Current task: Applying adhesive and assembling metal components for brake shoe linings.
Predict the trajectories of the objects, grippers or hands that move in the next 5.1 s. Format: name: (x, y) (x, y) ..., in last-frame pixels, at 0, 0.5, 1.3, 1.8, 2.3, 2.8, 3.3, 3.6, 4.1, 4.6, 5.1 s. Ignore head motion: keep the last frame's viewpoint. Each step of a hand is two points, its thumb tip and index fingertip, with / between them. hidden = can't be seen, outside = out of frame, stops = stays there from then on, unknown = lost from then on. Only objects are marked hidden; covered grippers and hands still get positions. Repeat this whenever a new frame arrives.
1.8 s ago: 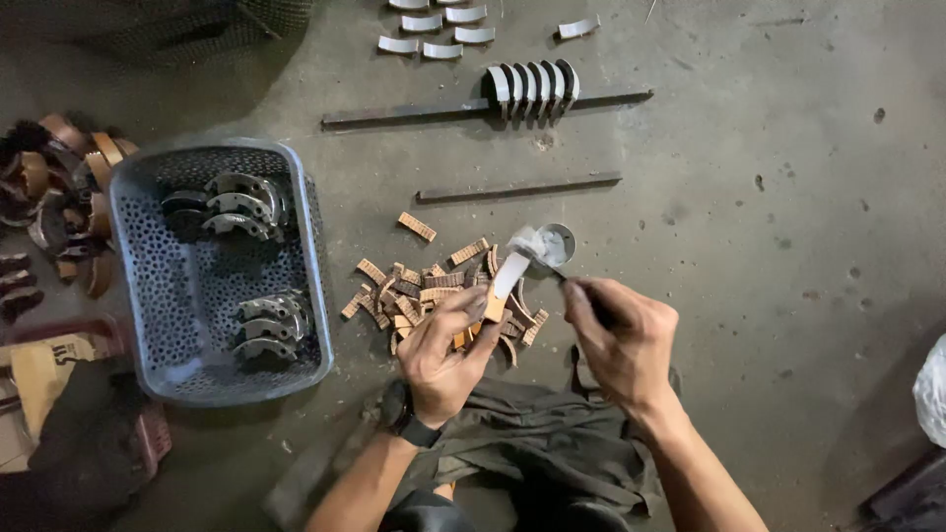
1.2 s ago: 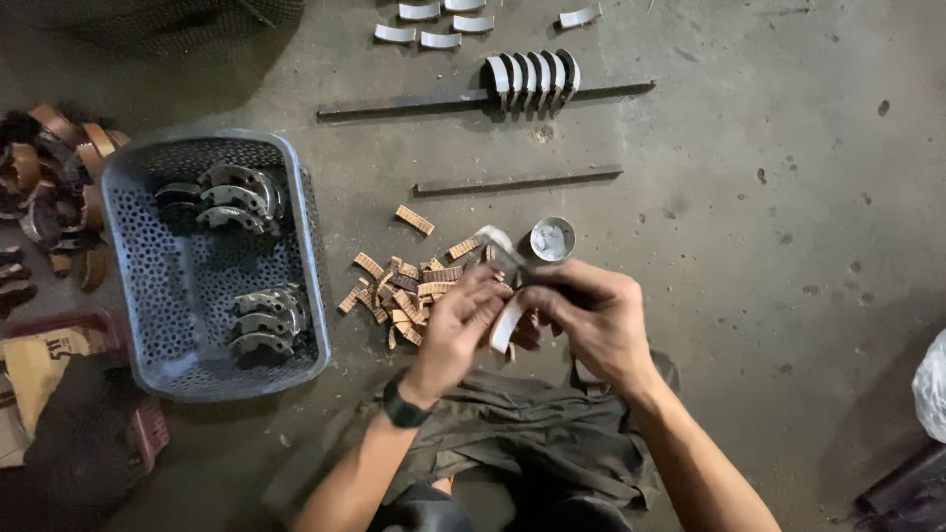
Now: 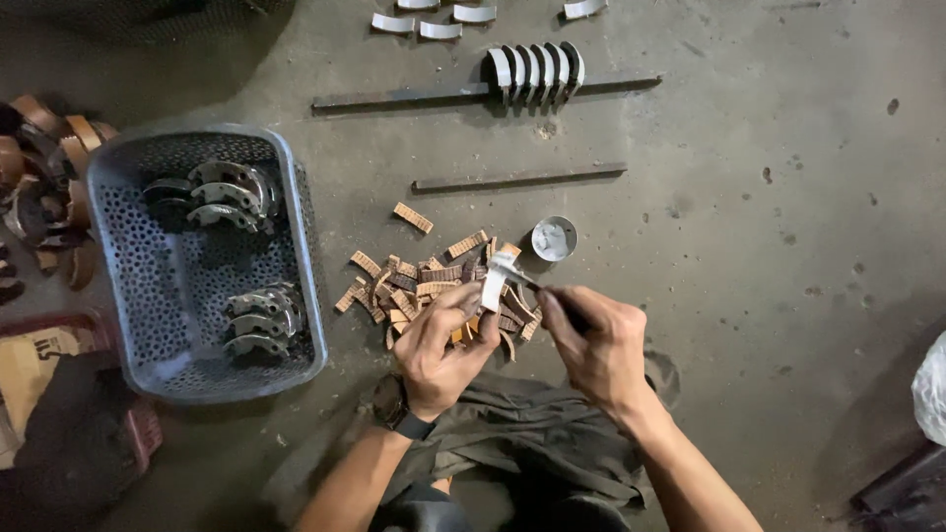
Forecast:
metal spatula with dark handle: (538, 290) (591, 237) (562, 222) (558, 275) (560, 303) (538, 323) (556, 316) (582, 282) (521, 286) (567, 273) (559, 301)
curved brake lining strip: (497, 278) (406, 117) hidden hidden outside stops
curved brake lining strip: hidden hidden hidden hidden (423, 300) (517, 297) (513, 302) (514, 304) (512, 338) (502, 277) (495, 277)
left hand: (495, 311)/(467, 308) (389, 145)/(377, 139) (398, 104)/(388, 98) (389, 324)/(385, 309) (419, 324)/(410, 312) (510, 338)/(479, 332) (509, 338)/(479, 337) (506, 342)/(475, 333) (504, 310)/(518, 278) (491, 311)/(471, 296) (488, 313)/(461, 309)
right hand: (543, 297)/(543, 293) (602, 246)/(595, 248) (563, 228)/(574, 213) (559, 282)/(570, 267) (564, 311)/(573, 298) (549, 333)/(545, 352) (564, 326)/(565, 322) (596, 301)/(592, 300) (533, 310)/(525, 292) (575, 287)/(562, 285) (566, 314)/(561, 306)

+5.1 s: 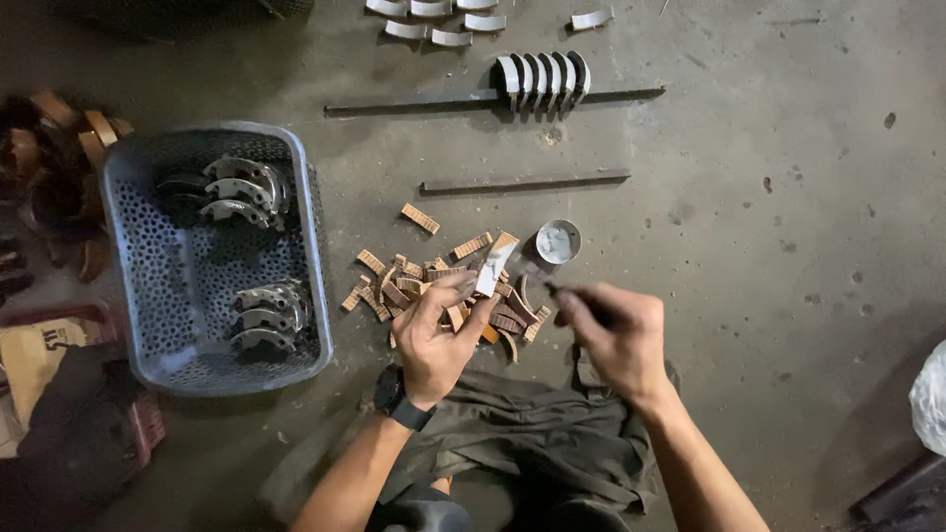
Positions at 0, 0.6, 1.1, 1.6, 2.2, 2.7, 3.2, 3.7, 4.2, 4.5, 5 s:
metal spatula with dark handle: (556, 290) (595, 246) (579, 259) (573, 250) (559, 255) (560, 273) (555, 285) (536, 313) (542, 309) (572, 279) (527, 273)
curved brake lining strip: (495, 265) (475, 243) hidden hidden hidden hidden hidden hidden hidden hidden hidden
curved brake lining strip: hidden hidden hidden hidden hidden hidden (423, 287) (493, 268) (507, 277) (512, 287) (513, 324)
left hand: (488, 299)/(463, 294) (466, 273)/(450, 256) outside outside (402, 213)/(398, 199) (455, 297)/(437, 302) (429, 306)/(428, 286) (485, 307)/(463, 295) (501, 311)/(473, 311) (507, 321)/(479, 320) (504, 303)/(524, 274)
right hand: (563, 301)/(558, 294) (605, 257)/(599, 257) (587, 267)/(582, 267) (578, 253)/(578, 250) (560, 263)/(567, 248) (561, 283)/(570, 269) (559, 295)/(571, 280) (548, 320)/(539, 340) (552, 321)/(553, 318) (580, 293)/(576, 290) (537, 300)/(530, 283)

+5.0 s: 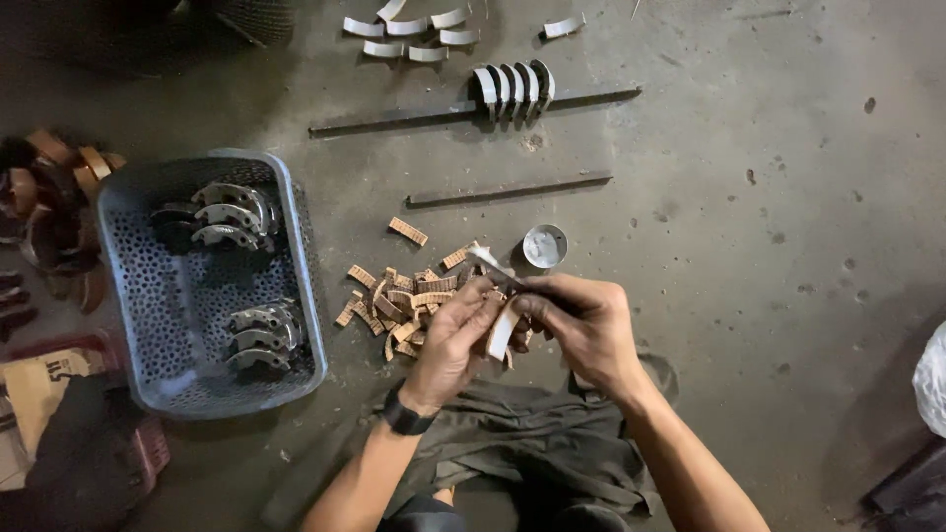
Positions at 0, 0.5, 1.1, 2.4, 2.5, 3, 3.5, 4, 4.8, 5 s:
metal spatula with dark handle: (513, 278) (560, 262) (535, 292) (586, 286) (582, 284) (571, 263) (560, 263) (558, 305) (545, 314) (526, 334)
curved brake lining strip: (503, 328) (499, 278) (478, 258) hidden hidden hidden hidden (373, 10) stops
curved brake lining strip: hidden hidden hidden hidden hidden hidden hidden hidden (455, 289) (477, 303)
left hand: (493, 308)/(511, 279) (485, 313)/(463, 296) (476, 302)/(453, 291) outside outside (378, 3)/outside (422, 275)/(417, 265) (491, 357)/(487, 358) (450, 314)/(425, 299) (479, 331)/(448, 328)
right hand: (523, 304)/(516, 287) (569, 272)/(558, 284) (546, 304)/(544, 301) (596, 291)/(589, 295) (592, 289)/(587, 290) (577, 269)/(577, 269) (565, 278)/(574, 268) (557, 315)/(565, 303) (555, 326)/(549, 337) (537, 336)/(531, 356)

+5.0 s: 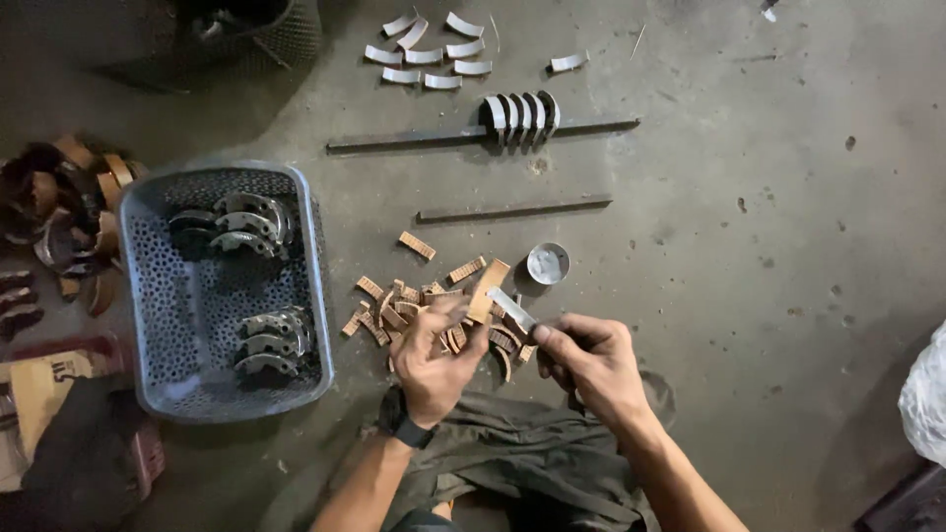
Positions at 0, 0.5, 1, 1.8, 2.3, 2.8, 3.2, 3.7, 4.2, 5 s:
metal spatula with dark handle: (531, 327) (532, 316) (601, 266) (557, 274) (548, 296) (594, 252) (580, 269) (579, 247) (541, 287) (515, 290)
curved brake lining strip: (486, 291) (497, 287) (507, 298) (509, 285) (491, 275) (488, 257) (511, 27) (518, 64) stops
left hand: (486, 322)/(457, 317) (492, 319)/(465, 322) (487, 315)/(480, 289) (496, 318)/(481, 299) (486, 306)/(462, 302) (476, 287)/(459, 272) (497, 32)/(489, 28) (456, 106)/(458, 109) (404, 348)/(396, 336) (488, 296)/(467, 287)
right hand: (542, 328)/(535, 349) (542, 327)/(541, 323) (604, 279)/(595, 282) (566, 285)/(553, 293) (558, 304)/(555, 303) (600, 262)/(592, 268) (589, 277)/(582, 283) (588, 253)/(582, 255) (547, 299)/(549, 285) (522, 294)/(519, 312)

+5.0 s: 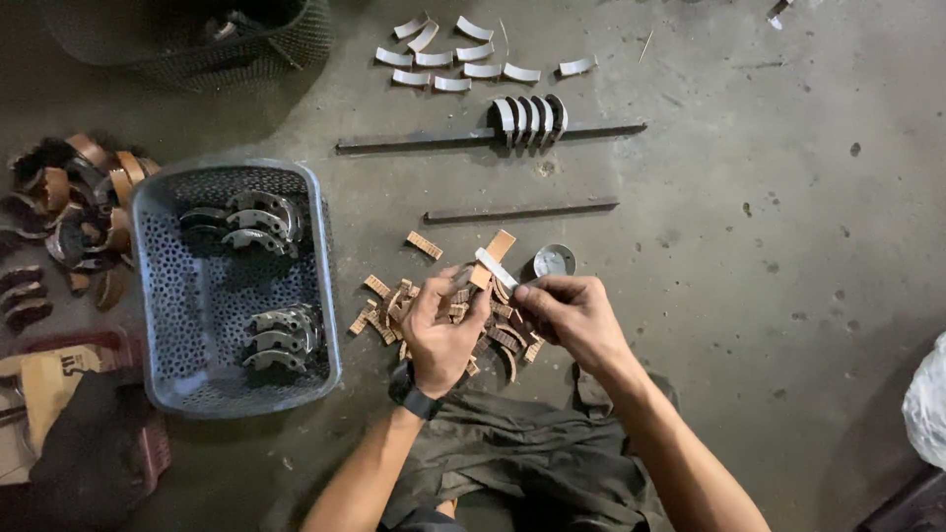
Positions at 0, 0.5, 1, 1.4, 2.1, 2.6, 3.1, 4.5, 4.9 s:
metal spatula with dark handle: (514, 287) (529, 282) (571, 256) (525, 292) (560, 254) (523, 254) (544, 272) (601, 276) (599, 291)
curved brake lining strip: (492, 259) (496, 264) (505, 261) (504, 258) (502, 259) (510, 286) (500, 253) (479, 107) (516, 37)
left hand: (488, 292)/(468, 283) (490, 293)/(471, 290) (485, 286)/(476, 262) (494, 292)/(474, 284) (493, 288)/(476, 279) (505, 283)/(515, 258) (494, 287)/(479, 276) (461, 135)/(437, 134) (498, 44)/(487, 45)
right hand: (521, 291)/(518, 308) (538, 292)/(538, 286) (578, 266)/(570, 277) (532, 295)/(527, 305) (569, 265)/(565, 269) (527, 274)/(524, 264) (552, 277)/(545, 286) (605, 286)/(593, 298) (606, 301)/(597, 308)

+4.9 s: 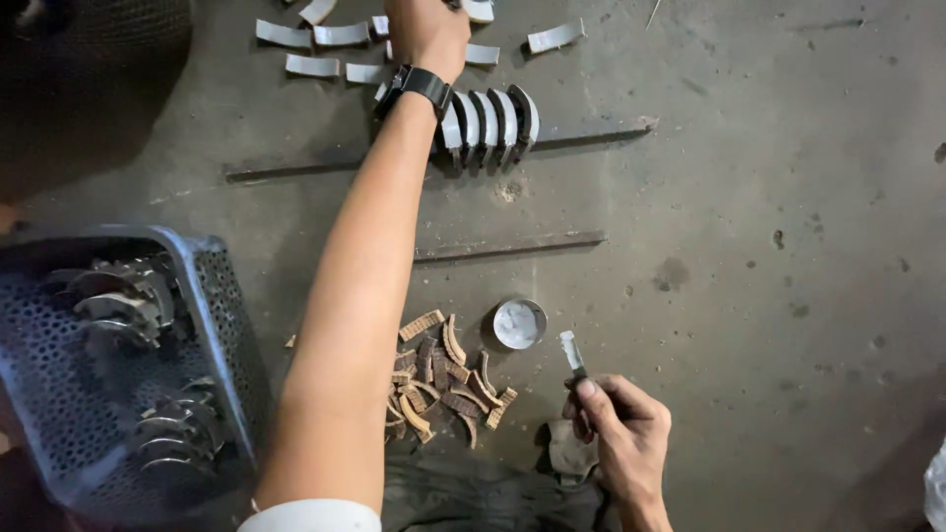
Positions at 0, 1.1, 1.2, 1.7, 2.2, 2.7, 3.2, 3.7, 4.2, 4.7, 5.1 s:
metal spatula with dark handle: (578, 371) (582, 384) (574, 417) (528, 413) (542, 464) (548, 408) (496, 448) (488, 467) (479, 410) (484, 417) (500, 406)
small round tin of adhesive: (519, 324) (506, 350) (496, 374) (475, 454) (472, 483) (496, 431) (479, 423) (423, 467) (459, 408) (444, 438) (445, 426)
curved brake lining strip: (476, 9) (461, 63) (461, 63) (461, 63) (461, 63) (461, 63) (461, 63) (461, 63) (461, 63) hidden hidden
left hand: (458, 5)/(442, 7) (504, 375)/(473, 295) (475, 388)/(475, 322) (430, 395)/(492, 382) (430, 439)/(495, 396) (467, 390)/(504, 367) (435, 373)/(477, 353) (424, 443)/(443, 393) (421, 354)/(465, 345) (409, 387)/(452, 372) (412, 384)/(461, 358)
right hand: (586, 387)/(574, 393) (599, 405)/(601, 395) (595, 442)/(596, 426) (575, 461)/(548, 402) (556, 487)/(555, 465) (580, 472)/(594, 432) (527, 491)/(522, 469) (499, 469)/(507, 468) (515, 443)/(517, 416) (494, 439)/(509, 436) (518, 444)/(535, 435)

